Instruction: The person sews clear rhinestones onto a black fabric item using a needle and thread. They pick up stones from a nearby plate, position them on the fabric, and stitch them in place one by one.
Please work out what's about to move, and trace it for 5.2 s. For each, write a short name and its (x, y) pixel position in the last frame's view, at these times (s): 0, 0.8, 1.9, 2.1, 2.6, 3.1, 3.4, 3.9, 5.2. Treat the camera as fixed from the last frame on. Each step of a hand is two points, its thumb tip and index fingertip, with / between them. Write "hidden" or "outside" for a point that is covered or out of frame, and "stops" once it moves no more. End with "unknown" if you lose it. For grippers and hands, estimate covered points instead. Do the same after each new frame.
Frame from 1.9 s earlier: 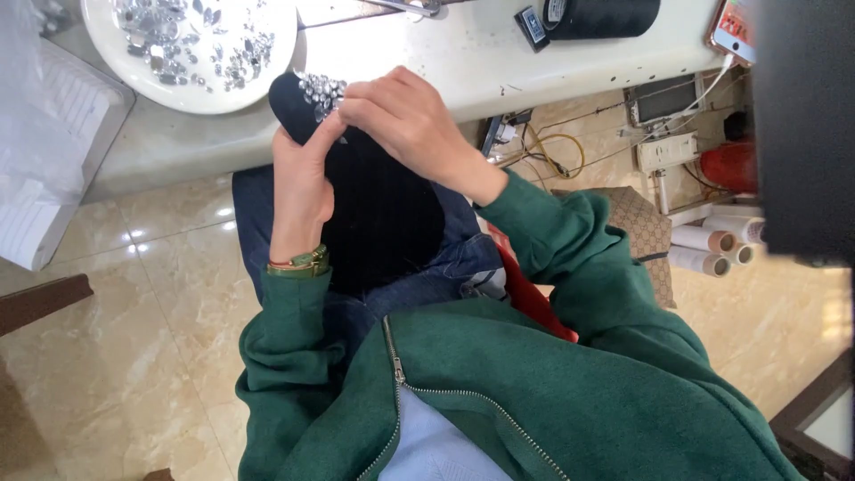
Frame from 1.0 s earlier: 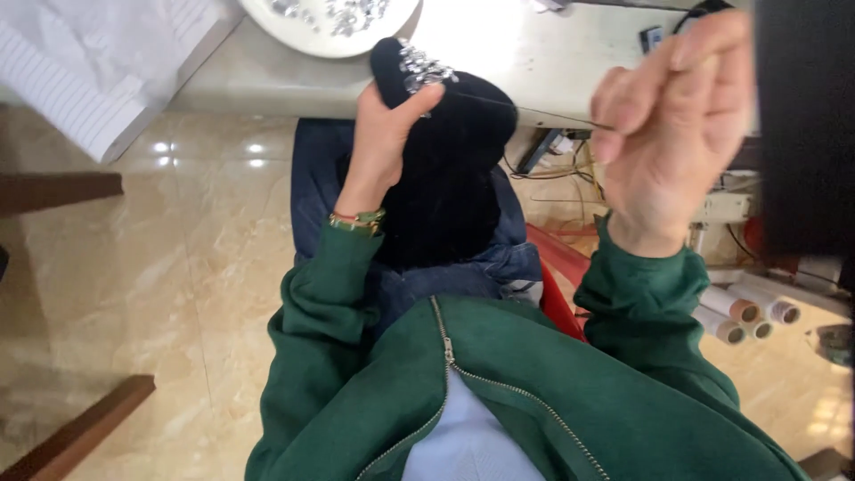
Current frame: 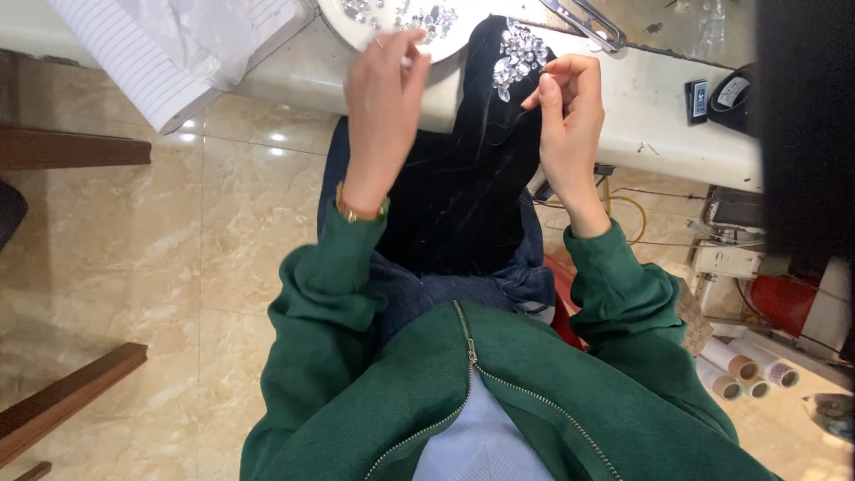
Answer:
black fabric item with rhinestones: (468, 154) (468, 154) (468, 154) (468, 154) (468, 154) (468, 154) (468, 154) (468, 154) (491, 166)
sewing needle with thread: (541, 80) (483, 73) (466, 96) (461, 95) (475, 96) (468, 104) (465, 104) (472, 104) (674, 81)
clear rhinestone: hidden hidden (456, 91) (449, 85) (467, 90) (462, 100) (460, 100) (468, 99) (500, 89)
left hand: (423, 55)/(426, 41) (365, 32)/(361, 34) (455, 93)/(458, 84) (446, 89)/(446, 77) (464, 94)/(465, 81) (461, 105)/(464, 89) (458, 107)/(461, 94) (467, 100)/(461, 96) (493, 92)/(497, 85)
right hand: (549, 76)/(547, 74) (484, 83)/(484, 71) (474, 105)/(463, 94) (473, 105)/(461, 91) (488, 101)/(479, 91) (482, 112)/(469, 101) (481, 113)/(467, 103) (479, 105)/(475, 108) (712, 56)/(696, 67)

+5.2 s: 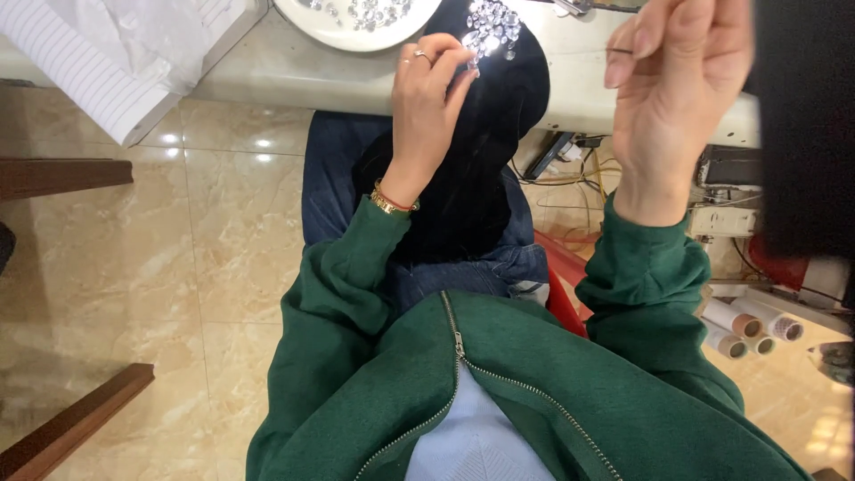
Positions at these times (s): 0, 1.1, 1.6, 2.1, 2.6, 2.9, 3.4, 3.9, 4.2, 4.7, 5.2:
black fabric item with rhinestones: (474, 147) (459, 165) (453, 166) (446, 171) (444, 171) (443, 171) (442, 171) (442, 172) (445, 172) (451, 173) (454, 172)
sewing needle with thread: (655, 33) hidden (570, 53) (454, 119) (449, 113) (449, 116) (451, 126) (450, 120) (452, 119) (454, 122) hidden
clear rhinestone: (474, 64) (450, 115) (447, 119) (442, 115) (439, 112) (437, 112) (434, 104) (436, 105) (439, 106) hidden hidden
left hand: (468, 68)/(471, 61) (450, 121)/(453, 111) (448, 125)/(453, 112) (447, 127)/(449, 117) (441, 123)/(442, 115) (441, 121)/(442, 120) (433, 117)/(434, 109) (435, 119)/(436, 108) (436, 119)/(443, 117) (446, 125)/(445, 129) (452, 137)/(464, 128)
right hand: (692, 0)/(677, 16) (694, 12)/(658, 56) (577, 46)/(579, 54) (470, 121)/(455, 113) (465, 113)/(446, 105) (468, 116)/(448, 107) (461, 133)/(468, 114) (460, 126)/(469, 111) (460, 127)/(470, 106) (440, 134)/(471, 103) (473, 93)/(451, 94)

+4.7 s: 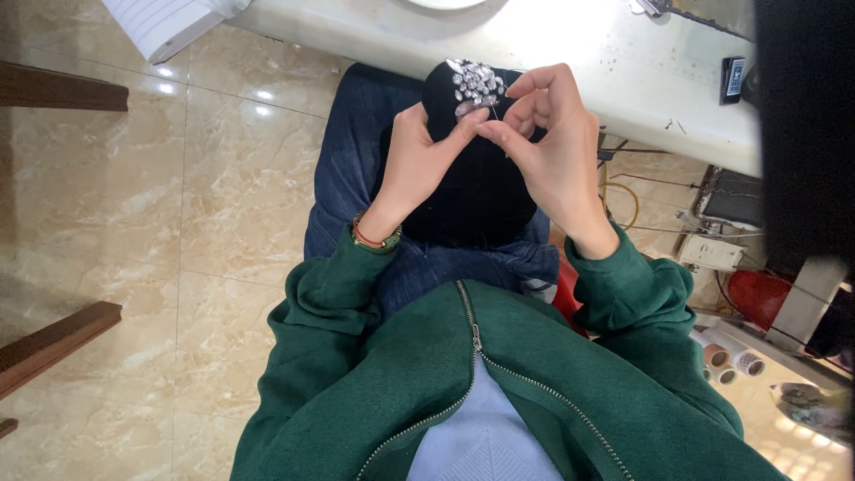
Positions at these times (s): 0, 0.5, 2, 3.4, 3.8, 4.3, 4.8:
sewing needle with thread: (494, 114) hidden hidden hidden hidden (640, 30) (712, 21)
left hand: (483, 115)/(479, 119) (489, 129)/(501, 122) (492, 134)/(492, 118) (487, 128)/(486, 105) (492, 147)/(481, 109) (483, 123)/(478, 104) (475, 111)/(473, 95)
right hand: (476, 123)/(515, 97) (514, 87)/(488, 84) (497, 145)/(499, 135) (515, 87)/(493, 86) (487, 105)/(467, 94) (642, 42)/(625, 22) (726, 26)/(720, 10)

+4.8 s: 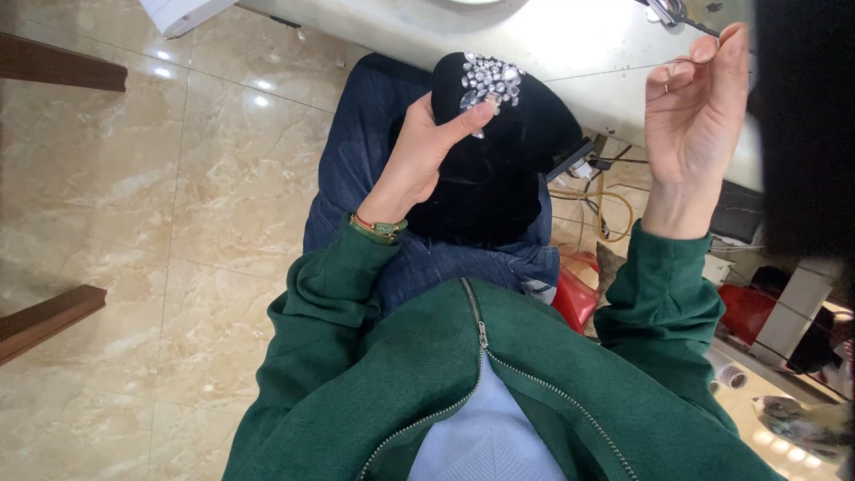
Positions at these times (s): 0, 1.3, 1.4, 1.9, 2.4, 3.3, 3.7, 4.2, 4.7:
sewing needle with thread: (721, 37) (526, 104) (560, 92) (668, 43) (499, 120) (495, 111) (499, 101) (504, 91) hidden
left hand: (488, 110)/(487, 95) (482, 114)/(479, 106) (481, 114)/(477, 109) (476, 111)/(477, 93) (476, 107)/(478, 101) (478, 111)/(472, 97) (482, 118)/(467, 95) (486, 125)/(471, 103) (491, 127)/(477, 110)
right hand: (735, 43)/(729, 28) (541, 101)/(531, 106) (575, 84)/(562, 92) (678, 41)/(673, 50) (493, 123)/(503, 117) (503, 114)/(499, 108) (544, 97)/(540, 77) (498, 93)/(499, 102) (509, 147)/(489, 143)

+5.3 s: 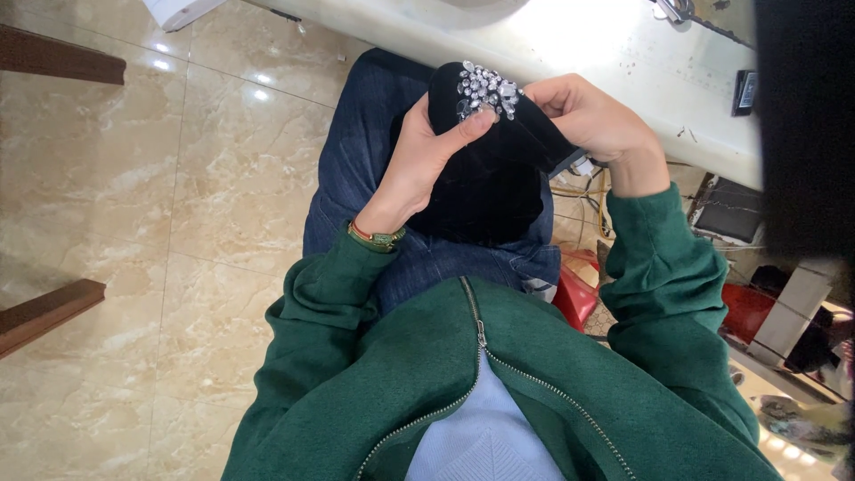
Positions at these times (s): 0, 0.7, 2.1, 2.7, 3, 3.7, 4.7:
left hand: (491, 117)/(481, 93) (528, 209)/(471, 133) (469, 127)/(466, 105) (470, 129)/(467, 108) (468, 129)/(466, 112) (469, 132)/(468, 114) (472, 129)/(468, 106)
right hand: (513, 137)/(504, 136) (520, 158)/(511, 153) (487, 156)/(477, 146) (489, 156)/(480, 147) (490, 155)/(475, 142) (488, 157)/(483, 149) (505, 108)/(494, 108)

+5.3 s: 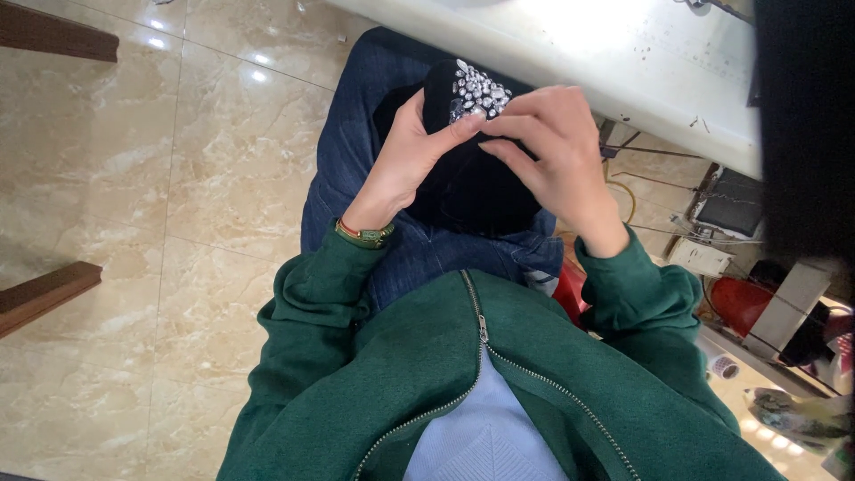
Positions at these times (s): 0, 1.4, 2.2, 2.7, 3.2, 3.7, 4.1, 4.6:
black fabric item with rhinestones: (470, 158) (476, 154) (472, 157) (473, 157) (474, 157) (483, 163) stops
sewing needle with thread: (484, 131) (524, 135) (489, 123) (490, 125) (493, 128) hidden hidden hidden
left hand: (479, 114)/(477, 94) (478, 117)/(469, 97) (476, 115)/(468, 97) (477, 117)/(469, 90) (478, 118)/(469, 95) (497, 167)/(497, 130) (487, 153)/(484, 113) (479, 149)/(477, 113)
right hand: (483, 137)/(487, 127) (539, 132)/(537, 140) (509, 131)/(500, 131) (503, 137)/(499, 134) (502, 140)/(501, 126) (521, 88)/(488, 83) (487, 170)/(481, 154) (473, 143)/(475, 133)

